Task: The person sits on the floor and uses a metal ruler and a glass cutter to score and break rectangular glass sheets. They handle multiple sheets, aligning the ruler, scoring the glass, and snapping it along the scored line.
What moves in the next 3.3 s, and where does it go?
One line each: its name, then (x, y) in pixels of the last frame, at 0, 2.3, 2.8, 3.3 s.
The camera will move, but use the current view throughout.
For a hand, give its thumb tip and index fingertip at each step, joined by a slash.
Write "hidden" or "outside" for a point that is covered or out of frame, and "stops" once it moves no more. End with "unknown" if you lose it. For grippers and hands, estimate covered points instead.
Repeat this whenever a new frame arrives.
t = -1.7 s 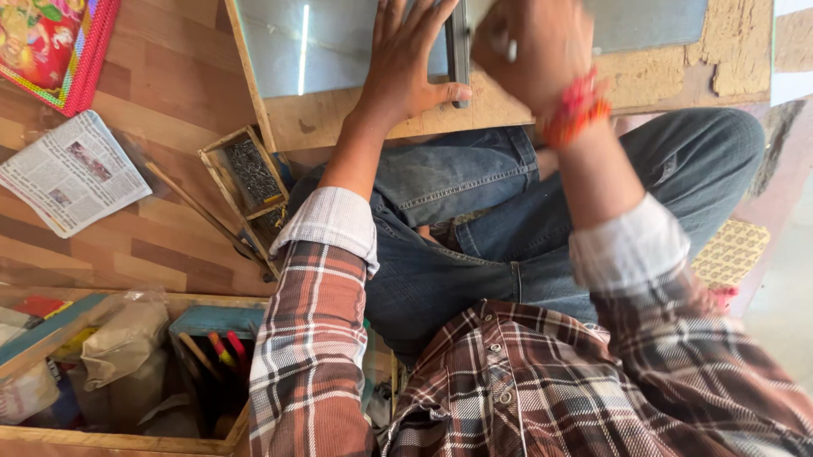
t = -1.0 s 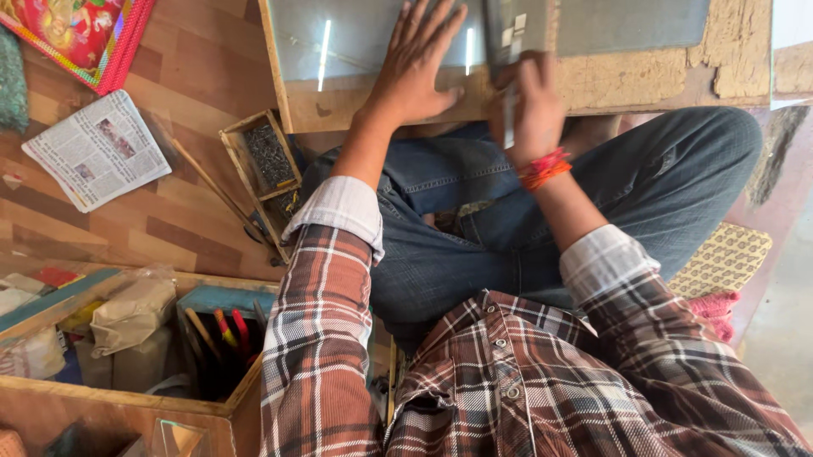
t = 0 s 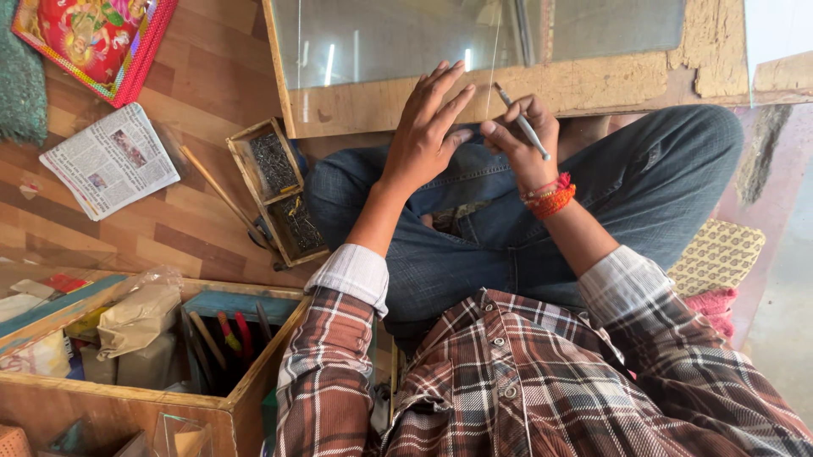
dark metal ruler: (523, 30) (523, 30) (512, 20) (451, 56)
silver glass cutter: (522, 122) hidden (542, 53) (476, 115)
left hand: (469, 134)/(476, 85) (435, 65)/(424, 20) (466, 42)/outside (460, 89)/outside

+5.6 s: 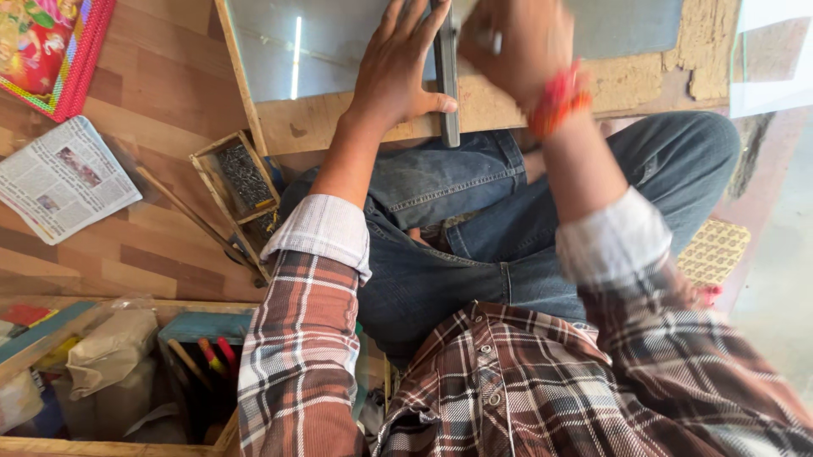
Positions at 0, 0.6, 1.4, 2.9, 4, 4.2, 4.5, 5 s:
dark metal ruler: (446, 70) (450, 55) (532, 53) (334, 65) (334, 65) (334, 65) (334, 65) (409, 65)
silver glass cutter: (495, 41) (465, 128) (513, 118) hidden hidden hidden (467, 59) (466, 63)
clear rectangular glass sheet: (368, 53) (372, 49) (374, 84) (775, 50) hidden hidden hidden hidden
clear rectangular glass sheet: hidden hidden hidden hidden hidden (451, 27) (376, 40) (368, 47)
left hand: (449, 111)/outside (441, 91)/(432, 14) (459, 132)/(447, 75) (411, 103)/(413, 71) (322, 93)/(299, 59) (318, 93)/(298, 61) (315, 93)/(293, 59) (425, 112)/(415, 31)
right hand: (463, 56)/(474, 51) (454, 136)/(467, 109) (497, 133)/(502, 110) outside unknown

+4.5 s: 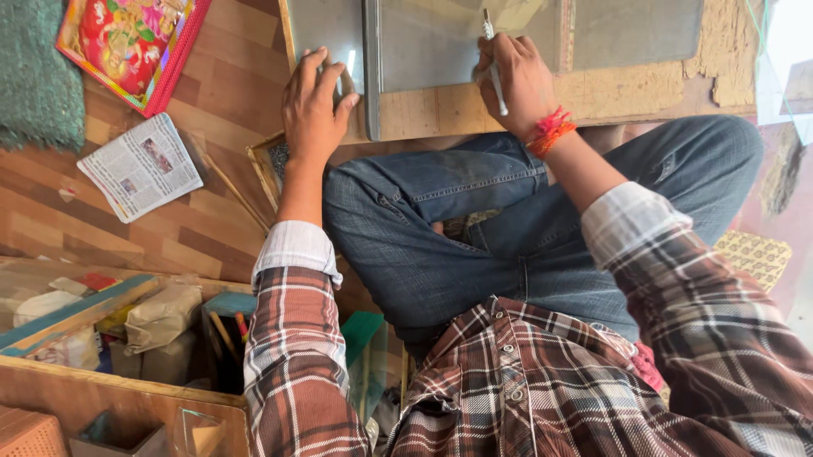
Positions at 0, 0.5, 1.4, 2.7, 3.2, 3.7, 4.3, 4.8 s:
dark metal ruler: (372, 66) (440, 66) (471, 89) (477, 78) (479, 81) (478, 86) (474, 73) (556, 54)
silver glass cutter: (494, 63) (493, 68) (528, 112) hidden hidden (528, 67) (505, 97) (585, 90)
clear rectangular glass sheet: (413, 48) (405, 53) (406, 67) (406, 67) (406, 67) (406, 67) (406, 67) (412, 87)
left hand: (356, 96)/(340, 65) (454, 115)/(448, 40) (476, 118)/(465, 29) (485, 124)/(474, 21) (487, 122)/(475, 24) (484, 121)/(474, 25) (479, 110)/(468, 20) (474, 142)/(484, 90)
right hand: (491, 80)/(488, 51) (494, 79)/(486, 57) (523, 86)/(525, 90) unknown

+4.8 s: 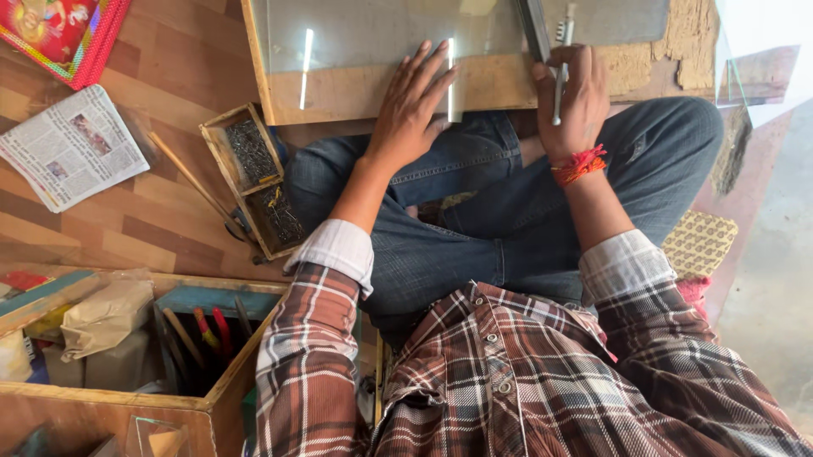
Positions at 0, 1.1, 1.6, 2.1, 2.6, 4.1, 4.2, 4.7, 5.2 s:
dark metal ruler: (535, 30) (532, 28) (532, 28) (532, 28) (532, 28) (532, 28) (532, 28) (502, 42) (449, 65)
silver glass cutter: (561, 70) hidden (639, 50) hidden hidden (672, 23) (670, 24) (523, 84) (503, 95)
clear rectangular glass sheet: (387, 61) (381, 37) (492, 27) (726, 33) hidden hidden hidden hidden hidden
clear rectangular glass sheet: hidden hidden hidden hidden hidden (522, 9) (514, 14) (385, 34) (383, 38)
left hand: (449, 123)/(461, 67) (482, 121)/(469, 48) (473, 88)/(446, 10) (405, 68)/(387, 21) (411, 57)/(389, 18) outside (442, 13)/outside (449, 34)/outside (455, 85)/outside

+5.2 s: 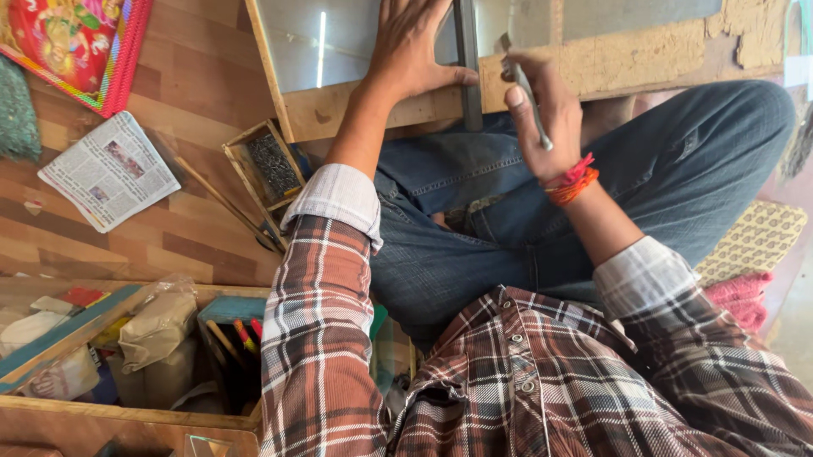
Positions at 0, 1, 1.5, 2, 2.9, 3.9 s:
dark metal ruler: (467, 61) (471, 48) (475, 58) (475, 59) (556, 22) (399, 44)
silver glass cutter: (527, 99) hidden hidden (523, 29) (573, 68) (510, 61)
clear rectangular glass sheet: (394, 44) (394, 44) (394, 44) (394, 44) (395, 71) (385, 77)
left hand: (475, 81)/outside (479, 88)/outside (480, 91)/outside (481, 88)/outside (464, 119)/(464, 40) (485, 118)/(455, 51)

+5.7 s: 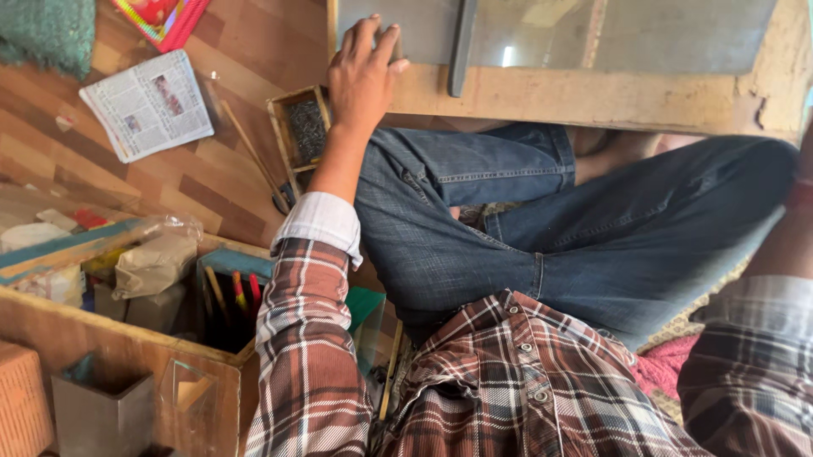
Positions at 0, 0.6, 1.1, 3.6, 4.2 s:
dark metal ruler: (462, 46) (462, 46) (519, 47) (528, 64) (523, 59)
silver glass cutter: hidden (560, 43) (560, 44) (587, 45) (534, 109)
clear rectangular glass sheet: hidden (466, 21) (459, 36) stops
left hand: (405, 65)/(394, 27) (443, 64)/(433, 1) (520, 82)/outside (531, 96)/(533, 4) (516, 70)/outside

